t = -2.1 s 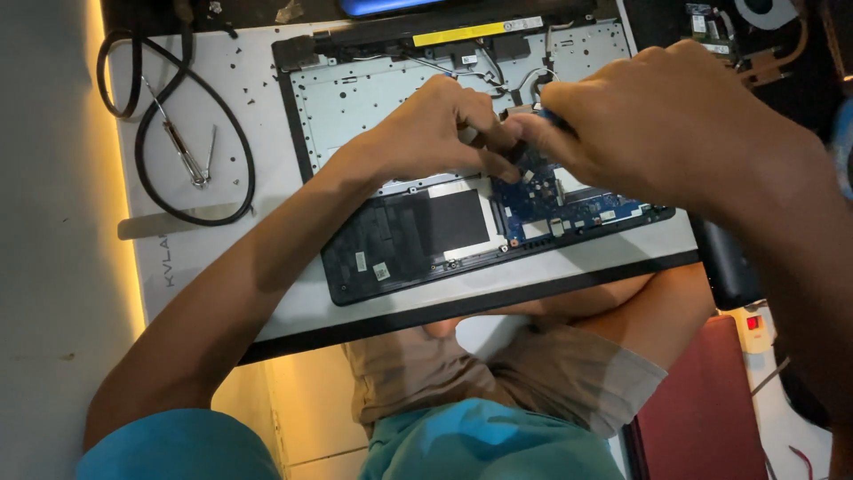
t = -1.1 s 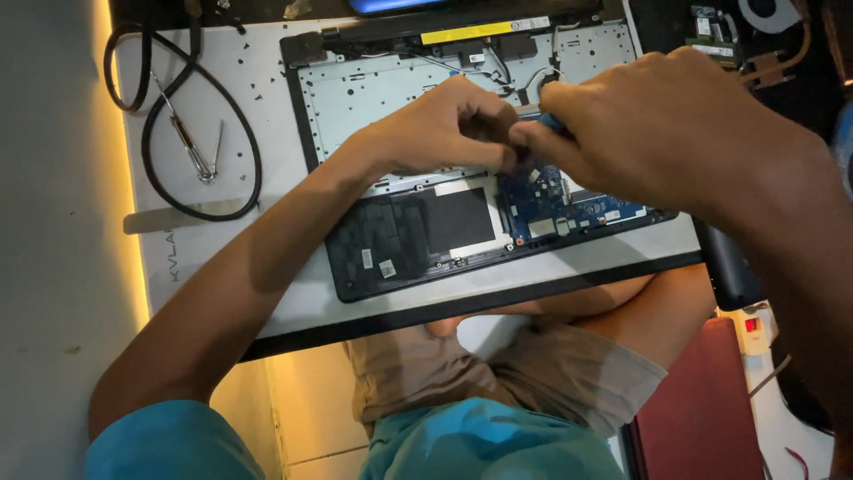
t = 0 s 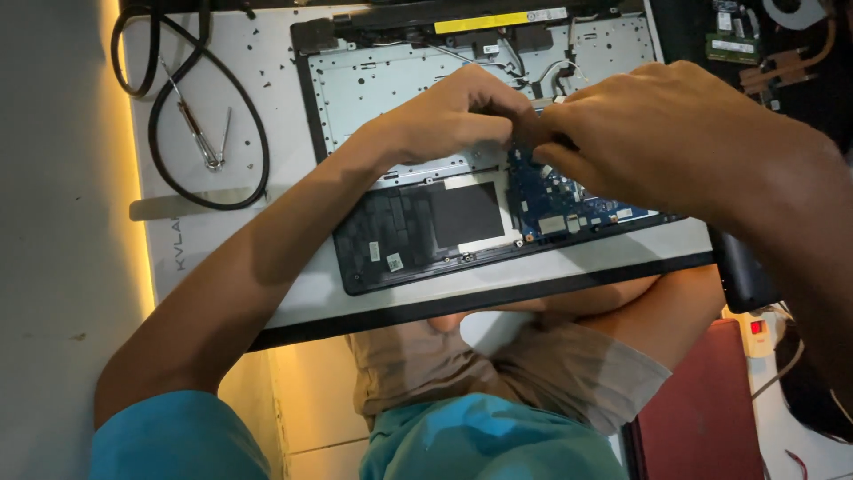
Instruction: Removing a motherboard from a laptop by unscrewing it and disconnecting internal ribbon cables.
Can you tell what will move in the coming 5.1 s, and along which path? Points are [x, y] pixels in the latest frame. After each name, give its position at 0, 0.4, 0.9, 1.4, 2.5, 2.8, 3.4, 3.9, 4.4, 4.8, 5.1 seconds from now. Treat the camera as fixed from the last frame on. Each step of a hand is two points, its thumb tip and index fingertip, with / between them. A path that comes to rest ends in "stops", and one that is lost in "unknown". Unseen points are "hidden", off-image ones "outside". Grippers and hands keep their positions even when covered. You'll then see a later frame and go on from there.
blue and black screwdriver: [560, 139] [551, 140] [568, 134] [565, 121] [561, 142] [568, 131] [584, 95] [587, 114] [583, 109] stops
left hand: [502, 140]/[525, 157] [519, 159]/[533, 155] [532, 163]/[527, 164] [527, 160]/[542, 154] [513, 136]/[537, 148] [522, 149]/[533, 155] [540, 166]/[523, 154] [552, 165]/[550, 164] [535, 170]/[539, 162] [540, 172]/[537, 158] [542, 173]/[537, 155]
right hand: [558, 148]/[569, 148] [543, 155]/[533, 133] [542, 135]/[585, 155] [536, 127]/[561, 135] [557, 152]/[553, 154] [567, 150]/[563, 146] [561, 109]/[610, 86] [576, 134]/[604, 110] [569, 107]/[636, 120] [573, 103]/[633, 128] [564, 107]/[638, 130]

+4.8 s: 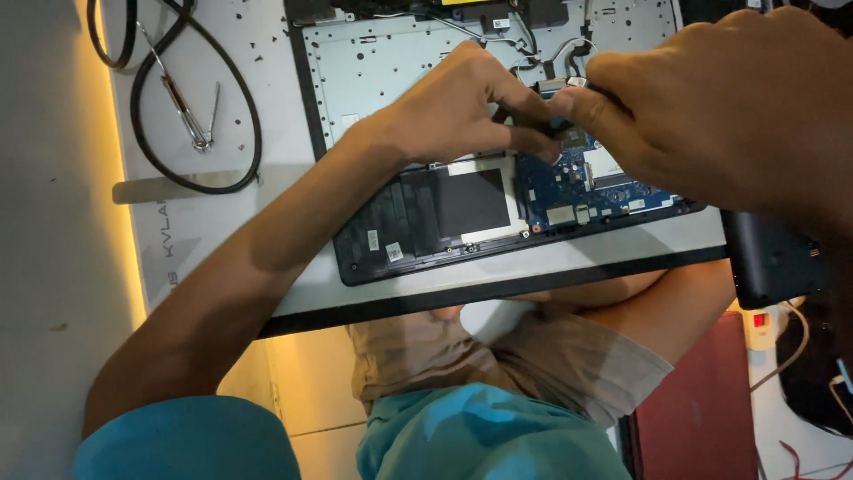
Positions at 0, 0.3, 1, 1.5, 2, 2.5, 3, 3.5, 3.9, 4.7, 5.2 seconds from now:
blue and black screwdriver: [596, 92] [594, 95] [590, 103] [559, 124] [554, 121] [555, 125] [544, 135] [554, 136] [562, 126] stops
left hand: [550, 156]/[548, 141] [553, 157]/[548, 138] [509, 82]/[541, 88] [512, 84]/[539, 97] [512, 82]/[538, 94] [512, 84]/[536, 96] [515, 85]/[540, 95] [510, 91]/[535, 101] [508, 96]/[535, 103] [508, 90]/[534, 100] [511, 97]/[540, 102]
right hand: [589, 82]/[651, 111] [579, 86]/[656, 113] [571, 108]/[645, 136] [566, 106]/[644, 139] [566, 90]/[622, 107] [565, 104]/[651, 138] [564, 124]/[634, 144] [565, 142]/[610, 156] [569, 130]/[609, 142] [580, 133]/[597, 136] [578, 124]/[603, 129]

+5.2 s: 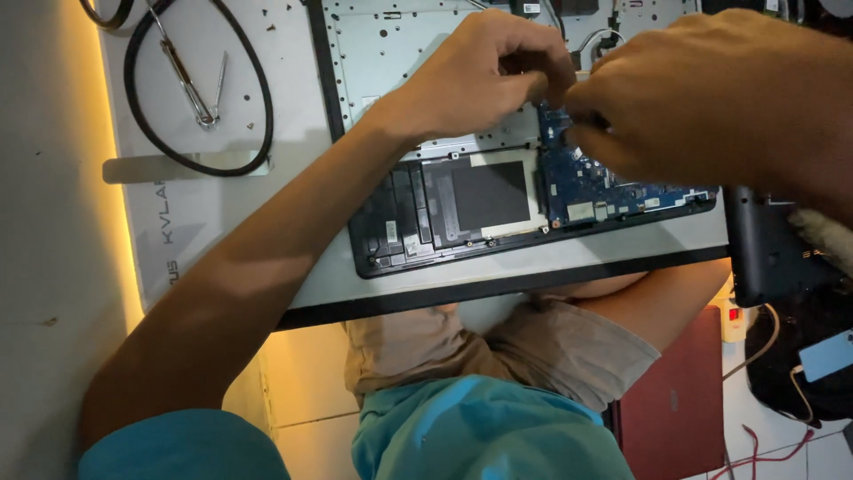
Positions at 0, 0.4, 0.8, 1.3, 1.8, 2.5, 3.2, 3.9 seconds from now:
blue and black screwdriver: [594, 121] [608, 111] [617, 94] [631, 94] [615, 108] [641, 72] [641, 98] [630, 74]
left hand: [542, 87]/[574, 95] [551, 122]/[565, 125] [575, 152]/[575, 122] [598, 151]/[604, 113] [597, 155]/[596, 123] [596, 147]/[578, 123] [592, 147]/[585, 128] [593, 148]/[589, 112]
right hand: [608, 120]/[631, 126] [610, 135]/[603, 103] [630, 74]/[642, 55] [630, 65]/[694, 109] [630, 62]/[676, 89] [633, 75]/[683, 66] [627, 112]/[628, 70] [602, 104]/[638, 61]

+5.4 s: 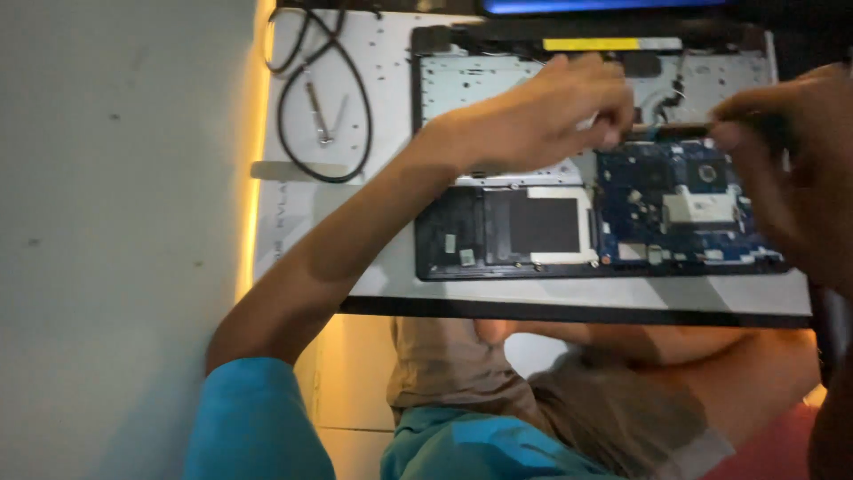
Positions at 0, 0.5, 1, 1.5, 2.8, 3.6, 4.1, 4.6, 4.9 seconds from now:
blue and black screwdriver: [706, 131] [522, 74] outside [772, 93] [826, 174] outside outside outside outside
left hand: [605, 135]/[612, 136] [384, 95]/[388, 92] [392, 70]/[400, 70] [606, 141]/[618, 115] [639, 138]/[627, 137] [671, 167]/[659, 166] [807, 280]/[811, 265] [813, 291]/[803, 277] [820, 289]/[800, 274]
right hand: [722, 140]/[729, 115] [543, 66]/[535, 56] outside [798, 75]/[835, 55] outside outside outside outside outside

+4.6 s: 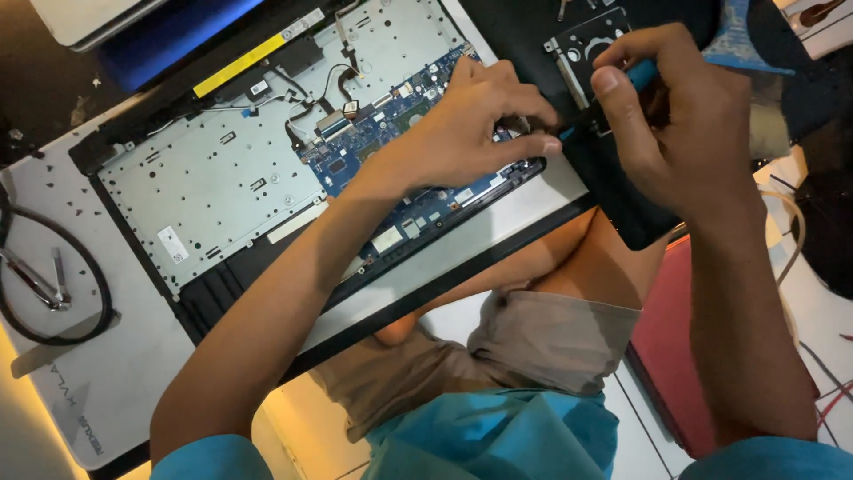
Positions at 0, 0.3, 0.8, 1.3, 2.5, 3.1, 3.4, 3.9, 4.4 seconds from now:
blue and black screwdriver: [602, 101] [600, 103] [581, 108] [563, 107] [575, 91] [566, 88] [574, 95] [574, 106] [555, 104]
left hand: [555, 152]/[548, 140] [554, 150]/[545, 138] [538, 154]/[539, 131] [513, 149]/[522, 127] [516, 140]/[535, 125] [511, 137]/[530, 124] [512, 138]/[533, 130] [517, 154]/[535, 144] [511, 148]/[526, 147]
right hand: [604, 71]/[611, 61] [602, 72]/[609, 63] [579, 112]/[576, 82] [558, 109]/[619, 112] [576, 100]/[596, 74] [542, 101]/[576, 70] [573, 113]/[571, 43] [572, 117]/[578, 71] [561, 119]/[563, 94]

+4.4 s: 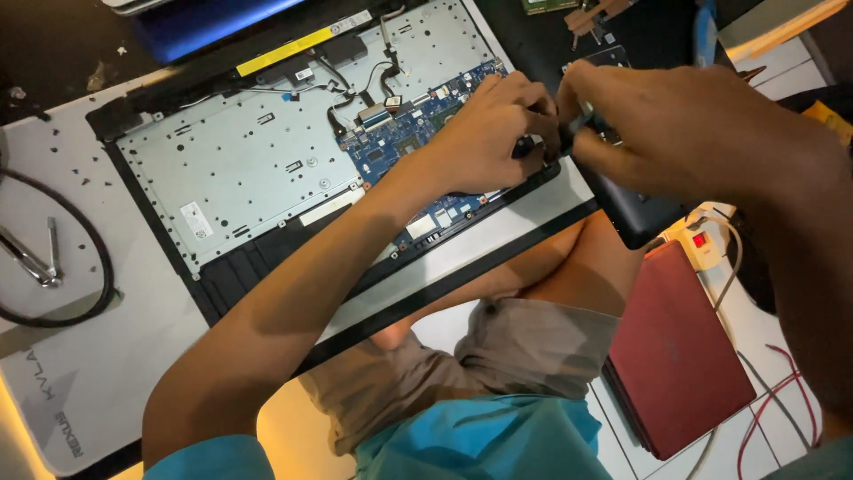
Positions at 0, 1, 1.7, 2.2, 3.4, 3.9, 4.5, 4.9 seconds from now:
blue and black screwdriver: [584, 117] [599, 127] [604, 120] [597, 115] [599, 106] [595, 120] [565, 110] [575, 112]
left hand: [536, 157]/[548, 156] [544, 165]/[554, 156] [557, 158]/[555, 133] [528, 157]/[542, 157] [543, 157]/[547, 157] [545, 162]/[547, 157] [549, 168]/[552, 145] [546, 168]/[552, 141]
right hand: [591, 130]/[589, 110] [606, 146]/[601, 99] [592, 126]/[605, 103] [595, 118]/[598, 93] [588, 114]/[607, 95] [596, 125]/[593, 84] [553, 98]/[585, 91] [566, 124]/[574, 94]

